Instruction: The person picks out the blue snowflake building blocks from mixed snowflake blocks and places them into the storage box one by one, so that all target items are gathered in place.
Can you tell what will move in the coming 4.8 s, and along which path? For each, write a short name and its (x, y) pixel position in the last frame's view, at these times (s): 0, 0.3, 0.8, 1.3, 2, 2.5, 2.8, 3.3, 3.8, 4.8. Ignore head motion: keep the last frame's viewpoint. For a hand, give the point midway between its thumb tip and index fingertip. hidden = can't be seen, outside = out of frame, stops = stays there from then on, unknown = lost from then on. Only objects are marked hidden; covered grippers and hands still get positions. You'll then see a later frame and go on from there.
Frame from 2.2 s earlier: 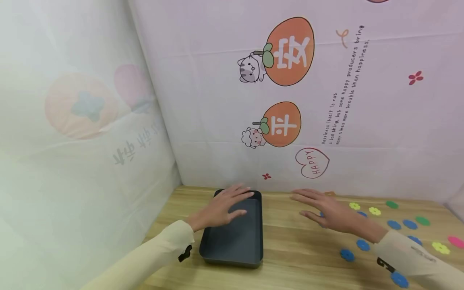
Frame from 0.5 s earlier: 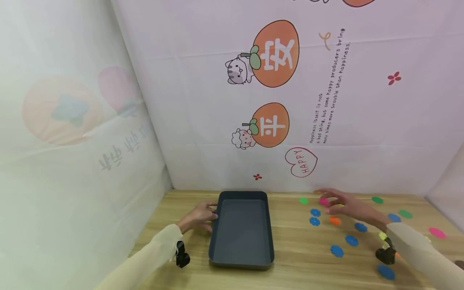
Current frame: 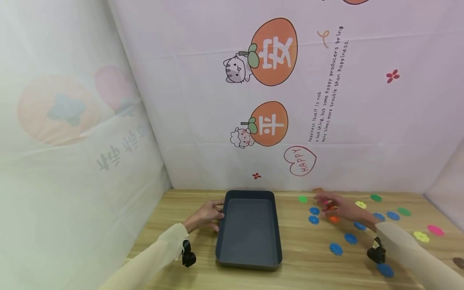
dark gray storage tray: (249, 229) (253, 229) (254, 229) (254, 229) (255, 229) (257, 229) (260, 229) stops
blue snowflake block: (314, 210) (314, 210) (314, 210) (315, 211) (316, 209) (314, 200) (308, 196) (290, 193) (264, 197) (243, 201)
left hand: (229, 209) (233, 209) (234, 209) (235, 209) (235, 209) (238, 209) stops
right hand: (322, 206) (321, 209) (319, 211) (320, 212) (322, 208) (320, 196) (315, 194) (296, 192) (270, 193) (250, 201)

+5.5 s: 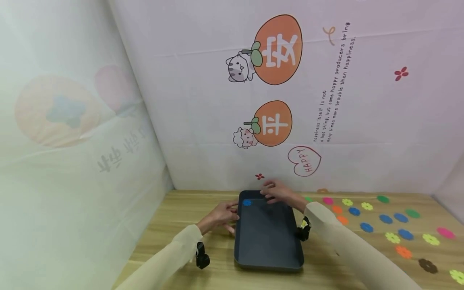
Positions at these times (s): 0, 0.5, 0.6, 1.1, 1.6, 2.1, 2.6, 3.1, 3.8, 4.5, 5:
blue snowflake block: (318, 222) (318, 222) (318, 222) (318, 222) (318, 222) (318, 222) (317, 220) (318, 220) (319, 219) (298, 192) (277, 194)
right hand: (267, 189) (285, 183) (290, 184) (313, 196) (323, 210) (323, 217) (321, 220) (321, 222) (323, 215) (304, 190) (284, 192)

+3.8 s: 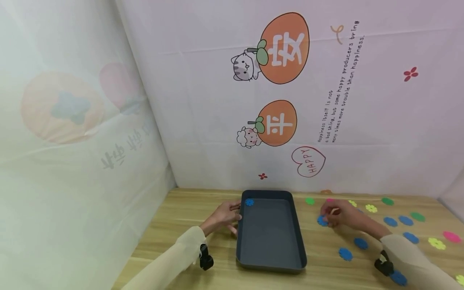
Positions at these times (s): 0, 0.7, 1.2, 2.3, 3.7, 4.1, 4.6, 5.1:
blue snowflake block: (323, 221) (302, 193) (281, 194) (255, 205) (248, 213) stops
right hand: (327, 216) (308, 190) (287, 192) (262, 203) (263, 199) (278, 190) (303, 187) (325, 188)

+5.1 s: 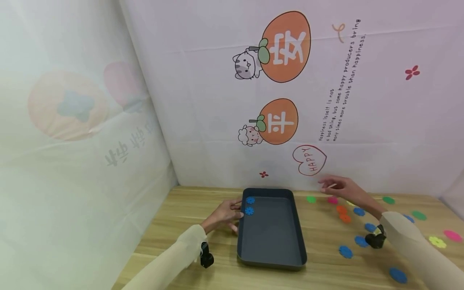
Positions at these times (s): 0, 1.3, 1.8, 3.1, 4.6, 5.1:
blue snowflake block: (359, 212) (359, 212) (359, 212) (359, 212) (322, 192) (292, 195)
right hand: (325, 186) (365, 208) (364, 213) (363, 214) (329, 193) (299, 194)

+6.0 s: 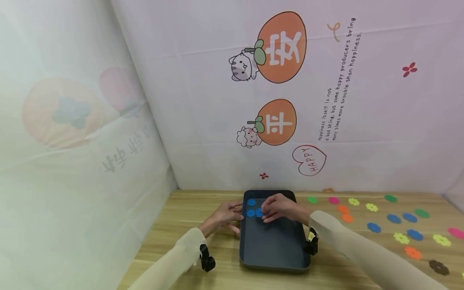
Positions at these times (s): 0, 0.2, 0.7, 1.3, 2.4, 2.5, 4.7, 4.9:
blue snowflake block: (260, 213) (254, 219) (250, 224) stops
right hand: (266, 210) (261, 215) (257, 222) (256, 222) (277, 203) (279, 203) (350, 246) (350, 247)

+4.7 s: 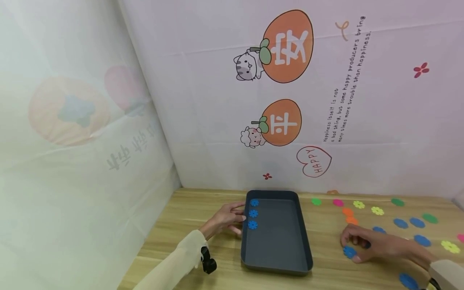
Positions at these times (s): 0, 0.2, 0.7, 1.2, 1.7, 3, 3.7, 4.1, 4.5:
blue snowflake block: (349, 252) (350, 252) (349, 250) (342, 236) (318, 207) (264, 221) (252, 236) stops
right hand: (354, 250) (355, 250) (355, 250) (346, 231) (324, 205) (272, 217) (260, 232) stops

